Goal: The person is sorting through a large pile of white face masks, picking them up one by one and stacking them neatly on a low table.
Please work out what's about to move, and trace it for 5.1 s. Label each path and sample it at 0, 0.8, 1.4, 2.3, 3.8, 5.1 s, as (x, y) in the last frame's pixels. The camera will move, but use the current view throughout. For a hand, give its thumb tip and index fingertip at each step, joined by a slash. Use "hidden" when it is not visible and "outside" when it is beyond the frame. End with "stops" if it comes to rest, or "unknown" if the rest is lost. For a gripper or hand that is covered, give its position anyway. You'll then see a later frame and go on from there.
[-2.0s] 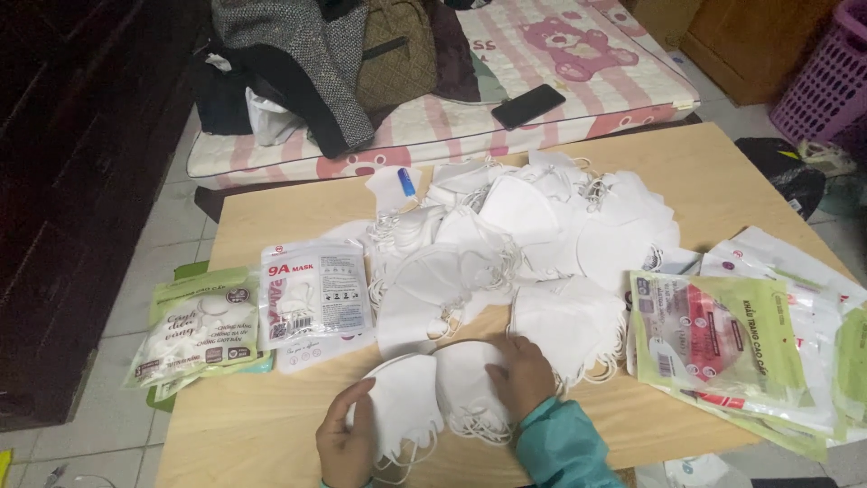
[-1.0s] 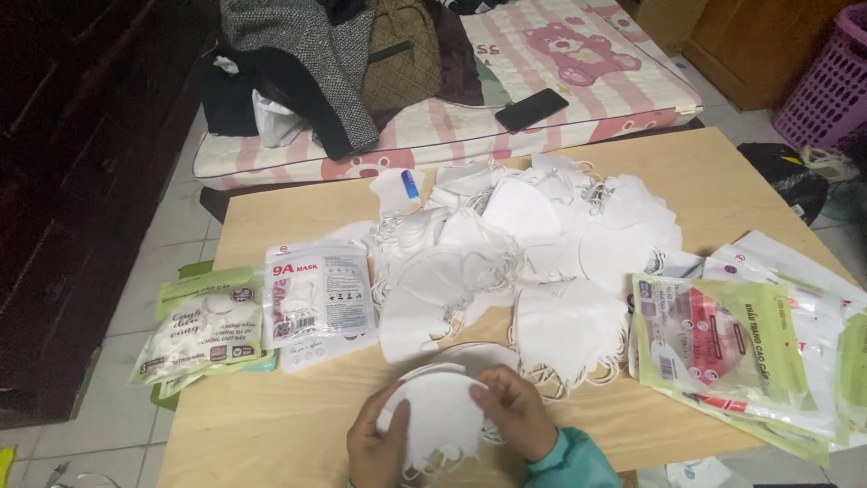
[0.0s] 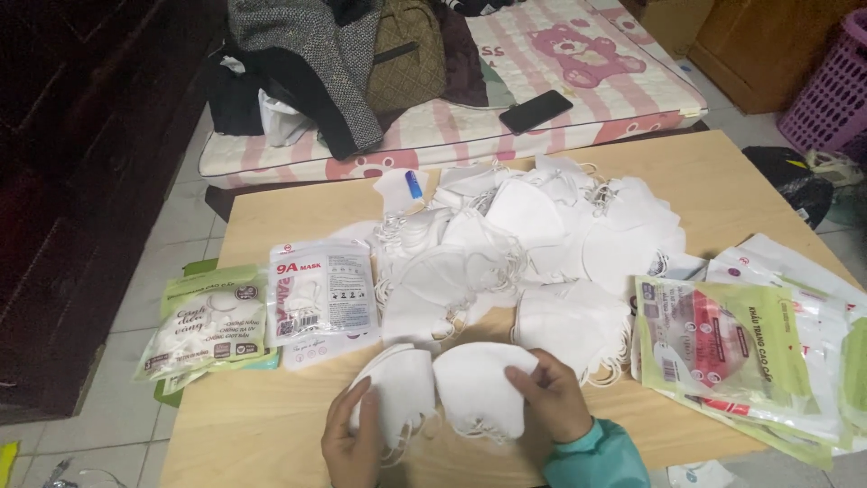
stack of white face masks: (402, 390) (404, 399) (405, 391) (395, 404) (418, 419) (403, 411)
white face mask: (481, 385) (406, 399) hidden hidden hidden hidden
white face mask: hidden (468, 381) (441, 400) (395, 404) hidden hidden
white face mask: hidden hidden hidden hidden (468, 378) (403, 411)
left hand: (373, 405)/(370, 386) (367, 406)/(368, 389) (400, 407)/(392, 387) (357, 406)/(354, 393) (387, 404)/(394, 392) (365, 410)/(367, 394)
right hand: (513, 375)/(513, 359) (490, 388)/(496, 345) (473, 396)/(473, 384) (489, 377)/(491, 349) (513, 365)/(514, 348) (516, 368)/(516, 354)

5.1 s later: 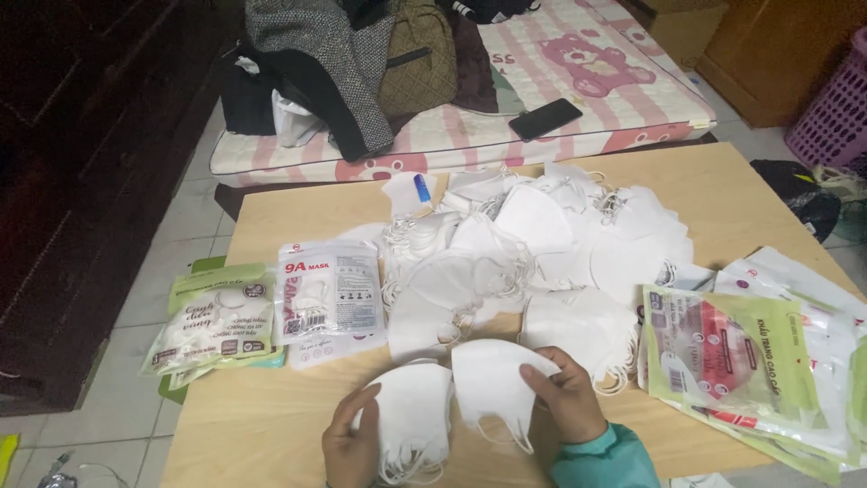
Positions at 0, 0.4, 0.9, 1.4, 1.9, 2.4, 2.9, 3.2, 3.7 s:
stack of white face masks: (413, 412) (442, 425) (400, 414) (434, 405) (476, 384) (466, 369) (452, 371) (465, 384) (458, 391)
white face mask: (494, 380) (444, 415) (400, 411) hidden hidden hidden hidden hidden hidden
white face mask: hidden (488, 367) (476, 382) (501, 373) (477, 378) hidden hidden hidden hidden
white face mask: hidden hidden hidden (580, 329) (580, 329) (586, 331) (534, 359) (499, 375) hidden
white face mask: hidden hidden hidden hidden hidden hidden hidden (584, 330) (493, 367)
left hand: (376, 410)/(378, 394) (411, 412)/(410, 407) (359, 411)/(360, 403) (405, 392)/(403, 386) (449, 361)/(438, 377) (442, 359)/(440, 350) (437, 377)/(403, 336) (423, 372)/(438, 368) (422, 374)/(431, 371)
right hand: (528, 373)/(527, 359) (481, 398)/(479, 389) (502, 389)/(508, 358) (539, 377)/(537, 362) (546, 360)/(556, 340) (574, 342)/(576, 331) (533, 365)/(531, 346) (518, 376)/(516, 357) (543, 366)/(535, 351)

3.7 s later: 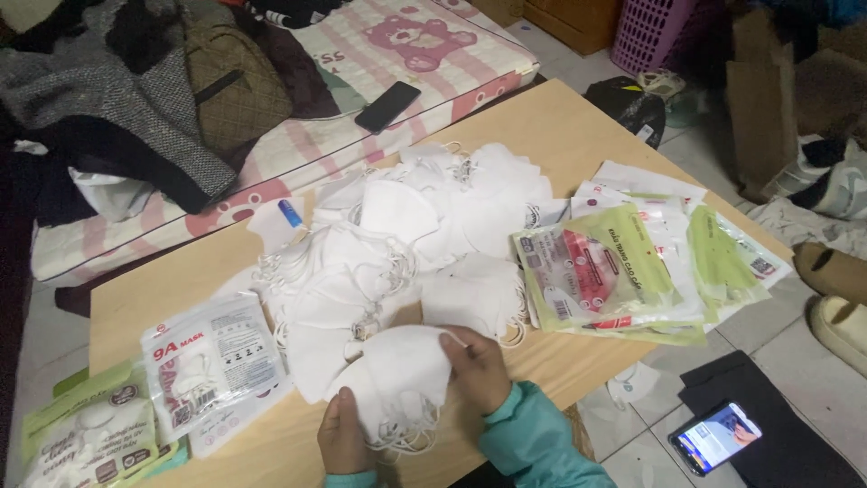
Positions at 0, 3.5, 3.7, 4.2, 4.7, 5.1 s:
stack of white face masks: (386, 397) (387, 390) (399, 397) (408, 405) (413, 400) (410, 394)
white face mask: hidden hidden (488, 299) (420, 354) (413, 397) hidden
left hand: (343, 397)/(355, 389) (380, 426)/(358, 387) (357, 401)/(369, 387) (365, 400)/(377, 383) (389, 406)/(372, 381) (381, 401)/(383, 382)
right hand: (447, 343)/(437, 332) (431, 353)/(428, 343) (428, 362)/(422, 352) (458, 335)/(455, 328) (440, 354)/(436, 346) (486, 303)/(495, 271)

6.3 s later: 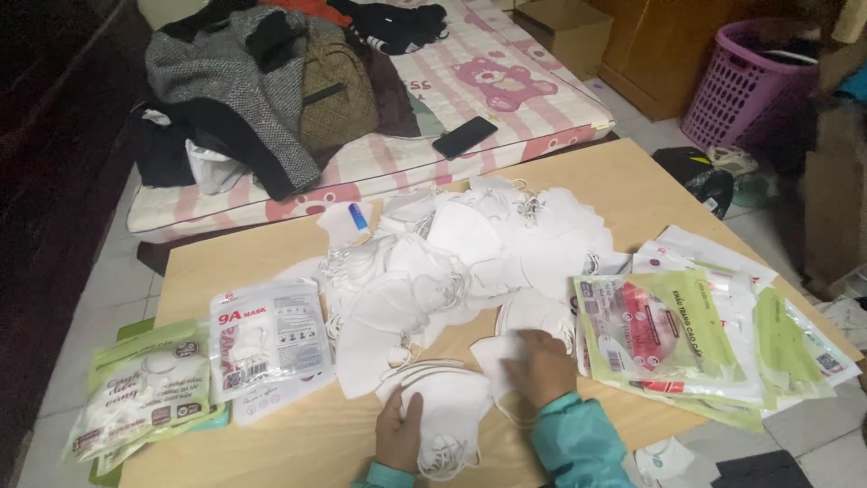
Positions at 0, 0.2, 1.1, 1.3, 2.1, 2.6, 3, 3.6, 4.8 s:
white face mask: (499, 363) (498, 364) (458, 417) (456, 414) hidden hidden hidden hidden hidden
white face mask: hidden hidden (533, 326) (533, 326) (527, 337) (441, 404) (457, 410) hidden hidden
white face mask: hidden hidden hidden hidden hidden (534, 332) (530, 327) (519, 335) (444, 411)
left hand: (417, 400)/(408, 384) (418, 401)/(413, 385) (418, 401)/(428, 393) (424, 403)/(419, 391) (428, 406)/(426, 384) (432, 407)/(434, 395) (428, 405)/(429, 395) stops
right hand: (508, 362)/(518, 333) (513, 366)/(521, 328) (475, 402)/(475, 393) (505, 355)/(502, 335) (521, 359)/(519, 338) (455, 396)/(451, 385) (530, 353)/(526, 331) (529, 358)/(526, 348) (464, 407)/(468, 366)

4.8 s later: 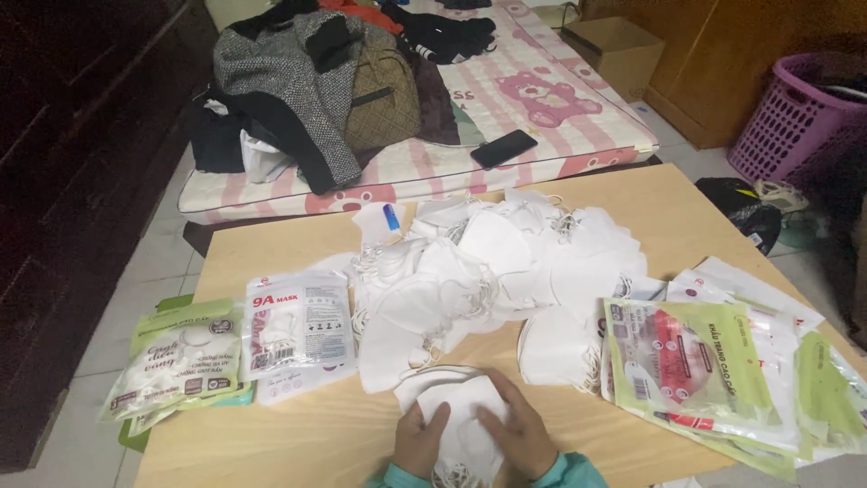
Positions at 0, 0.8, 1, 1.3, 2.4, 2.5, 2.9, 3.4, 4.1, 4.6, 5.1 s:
stack of white face masks: (458, 418) (467, 416) (468, 415) (468, 414) (466, 412) (465, 413) (459, 417) (442, 411) (468, 403) stops
small bunch of white face masks: hidden hidden hidden hidden hidden hidden hidden hidden (446, 414) (461, 417) (377, 455)
white face mask: (558, 346) (555, 345) (555, 344) (552, 345) (529, 385) (514, 396) (459, 411) hidden hidden hidden hidden
left hand: (444, 408)/(444, 400) (443, 408)/(443, 401) (446, 410)/(437, 392) (444, 430)/(418, 408) (447, 436)/(432, 423) (451, 436)/(433, 417) (416, 419)/(422, 426) (385, 414)/(383, 407) (427, 429)/(411, 392) (436, 441)/(441, 405) (332, 461)/(353, 442)
right hand: (482, 413)/(489, 373) (553, 371)/(550, 363) (555, 371)/(553, 359) (557, 376)/(555, 367) (544, 396)/(542, 392) (532, 408)/(529, 404) (500, 422)/(504, 405) (510, 447)/(500, 397) (463, 447)/(458, 420) (442, 466)/(438, 433) (477, 457)/(475, 420)

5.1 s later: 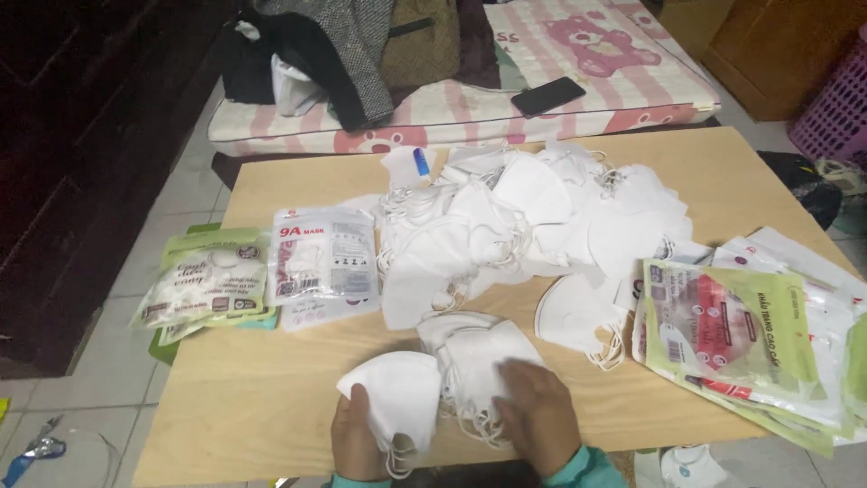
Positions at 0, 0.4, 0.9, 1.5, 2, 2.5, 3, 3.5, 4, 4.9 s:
stack of white face masks: (481, 359) (481, 359) (481, 359) (481, 359) (481, 359) (481, 359) (500, 331) (498, 328) (511, 334) (511, 334)
small bunch of white face masks: (397, 393) (405, 419) (408, 415) (402, 423) (403, 432) (412, 428) (424, 413) (446, 390) (443, 374) (448, 390)
left hand: (354, 392)/(375, 378) (366, 419)/(379, 408) (369, 415)/(389, 401) (358, 418)/(382, 410) (384, 455)/(387, 452) (370, 425)/(381, 415) (381, 409)/(392, 397) (419, 397)/(421, 375) stops
right hand: (497, 404)/(498, 369) (521, 396)/(517, 379) (430, 455)/(422, 434) (417, 471)/(413, 454) (386, 467)/(383, 461) (456, 421)/(466, 390) (503, 376)/(499, 338) (491, 375)/(525, 338) (429, 444)/(424, 414) (516, 381)/(517, 362)

